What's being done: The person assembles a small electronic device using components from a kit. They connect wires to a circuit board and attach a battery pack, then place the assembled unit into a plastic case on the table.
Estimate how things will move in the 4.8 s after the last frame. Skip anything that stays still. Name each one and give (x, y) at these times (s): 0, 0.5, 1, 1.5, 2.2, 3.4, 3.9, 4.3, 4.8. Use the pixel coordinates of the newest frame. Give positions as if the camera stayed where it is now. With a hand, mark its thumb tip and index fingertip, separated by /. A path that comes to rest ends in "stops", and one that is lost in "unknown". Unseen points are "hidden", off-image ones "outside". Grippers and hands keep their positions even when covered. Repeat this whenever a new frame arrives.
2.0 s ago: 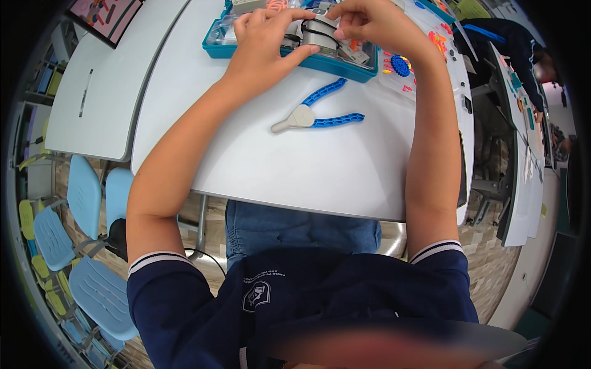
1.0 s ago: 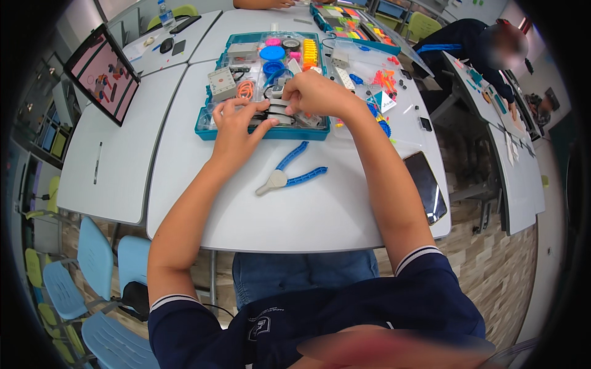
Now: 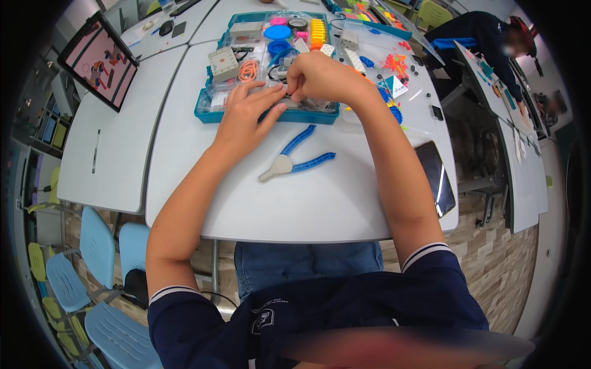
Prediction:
small grey module with orange button: (317, 104) (317, 104) (317, 104) (317, 104) (317, 104) (328, 64) (324, 56) (295, 73) (214, 92)
left hand: (281, 108)/(283, 93) (276, 98)/(276, 92) (281, 92)/(278, 87) (279, 92)/(276, 85) (280, 92)/(277, 89) (292, 108)/(287, 104) (204, 58)/(206, 56) (214, 76)/(214, 73) (209, 67)/(204, 48)
right hand: (296, 96)/(293, 91) (297, 88)/(291, 87) (302, 87)/(296, 86) (294, 98)/(294, 88) (288, 89)/(283, 79) (329, 42)/(337, 43) (327, 37)/(337, 40) (308, 54)/(316, 57) (225, 76)/(227, 78)

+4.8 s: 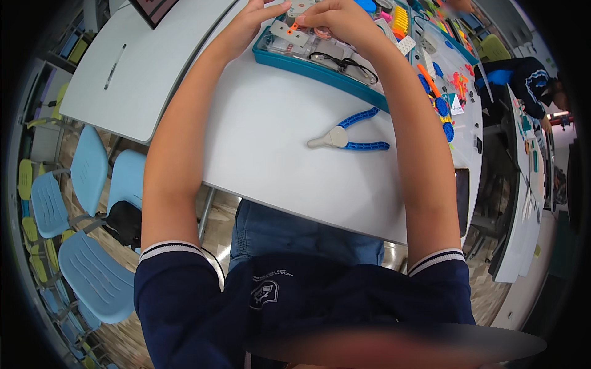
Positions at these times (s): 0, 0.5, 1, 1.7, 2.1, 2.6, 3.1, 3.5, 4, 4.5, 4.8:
grey motor with black cable: (428, 42) (428, 42) (427, 41) (426, 40) (429, 23) (383, 82) (411, 92) (397, 77) (395, 82) (402, 97) (402, 120)
small grey module with orange button: (290, 32) (289, 43) (290, 43) (295, 45) stops
left hand: (282, 7)/outside (280, 40)/outside (276, 43)/outside (282, 13)/outside (293, 3)/outside (389, 101)/(379, 79) (411, 110)/(413, 78) (401, 93)/(391, 64) (405, 93)/(387, 67) (403, 106)/(401, 81) (400, 122)/(406, 97)
right hand: (298, 22)/(297, 25) (293, 31)/(301, 31) (315, 17)/(330, 18) (422, 42)/(432, 32) (415, 24)/(434, 12) (382, 101)/(400, 65) (429, 99)/(432, 80) (404, 114)/(402, 97) (397, 114)/(396, 104) (422, 116)/(411, 103) (418, 116)/(430, 102)

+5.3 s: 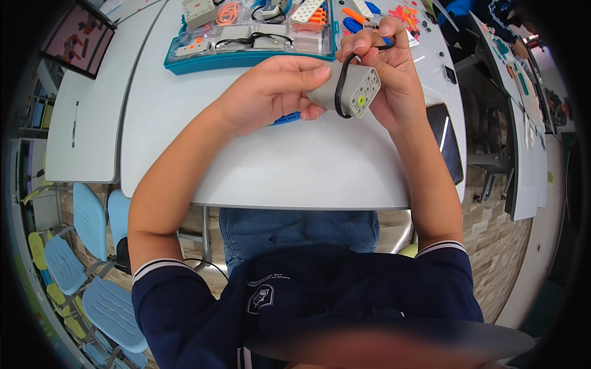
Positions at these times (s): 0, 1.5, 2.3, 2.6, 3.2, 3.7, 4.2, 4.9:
grey motor with black cable: (344, 89) (305, 34) (273, 11) (265, 10) (295, 11) (278, 16) (290, 45) (316, 50)
left hand: (324, 66)/(346, 87) (301, 44)/(297, 19) (276, 27)/outside (263, 29)/(233, 4) (279, 34)/outside (276, 37)/outside (277, 54)/(270, 13) (305, 93)/(321, 20)
right hand: (370, 56)/(381, 28) (337, 46)/(334, 31) (294, 28)/(294, 13) (285, 31)/(289, 7) (315, 30)/(312, 2) (303, 31)/(298, 8) (310, 33)/(314, 28) (333, 52)/(335, 42)

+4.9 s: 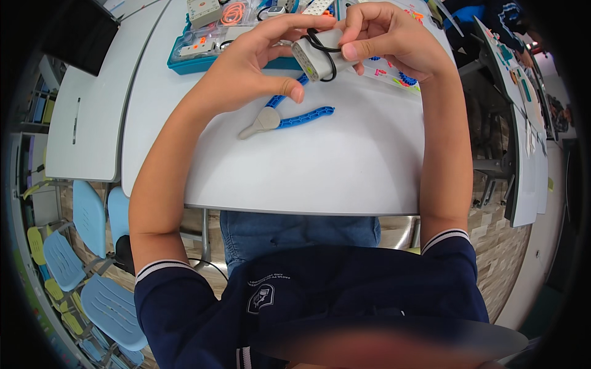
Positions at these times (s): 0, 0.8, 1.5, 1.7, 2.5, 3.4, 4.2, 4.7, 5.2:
grey motor with black cable: (323, 54) (310, 49) (299, 38) (298, 38) (296, 32) (301, 35) (313, 47) stops
left hand: (311, 97)/(329, 23) (311, 77)/(289, 2) (306, 60)/(257, 7) (304, 59)/(255, 9) (302, 52)/(244, 4) (297, 47)/(266, 15) (293, 54)/(303, 36) (291, 57)/(311, 40) (287, 53)/(307, 36)
right hand: (341, 56)/(342, 46) (315, 38)/(305, 29) (312, 27)/(306, 20) (309, 30)/(296, 19) (326, 25)/(317, 11) (308, 54)/(299, 20) (322, 54)/(316, 32) (326, 45)/(318, 34) (328, 35)/(324, 26)

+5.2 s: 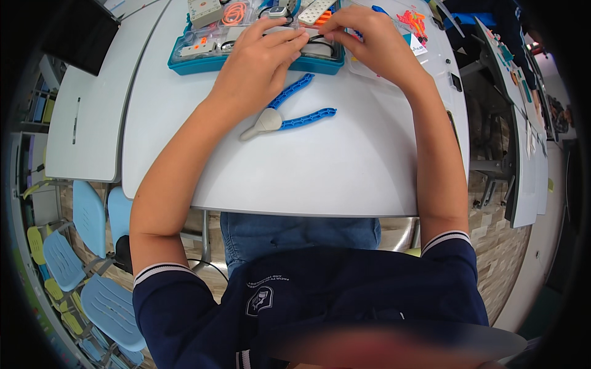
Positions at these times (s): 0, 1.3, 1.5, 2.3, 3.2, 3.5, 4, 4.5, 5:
left hand: (288, 54)/(309, 37) (318, 39)/(316, 28) (319, 39)/(312, 33) (305, 29)/(302, 21) (309, 38)/(304, 32) (306, 34)/(304, 28) (302, 35)/(301, 31) (301, 40)/(300, 34) (302, 44)/(303, 38)
right hand: (329, 35)/(326, 27) (318, 36)/(317, 33) (322, 35)/(321, 33) (321, 39)/(322, 34) (325, 46)/(327, 44) (321, 42)/(324, 39) (320, 42)/(328, 40) stops

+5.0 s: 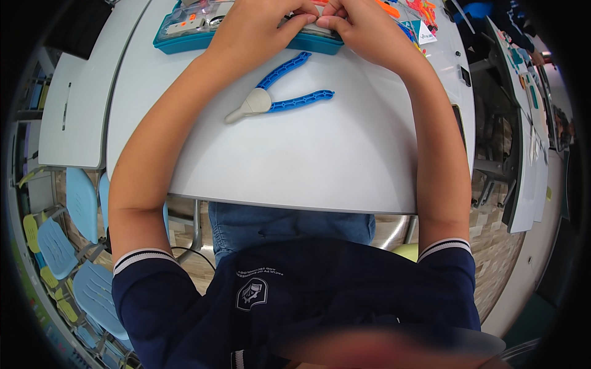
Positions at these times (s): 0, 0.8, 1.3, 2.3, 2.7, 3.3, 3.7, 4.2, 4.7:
left hand: (300, 21)/(302, 15) (305, 18)/(307, 11) (305, 21)/(307, 13) (306, 20)/(304, 13) (306, 20)/(304, 8) (301, 13)/(303, 7) (303, 15)/(310, 12) (292, 10)/outside (296, 11)/outside
right hand: (321, 20)/(331, 22) (313, 24)/(327, 18) (317, 23)/(325, 19) (320, 24)/(328, 20) (319, 11)/(319, 8) (318, 11)/(314, 7) (328, 5)/(325, 3) (314, 10)/(319, 4) (309, 15)/(313, 7)

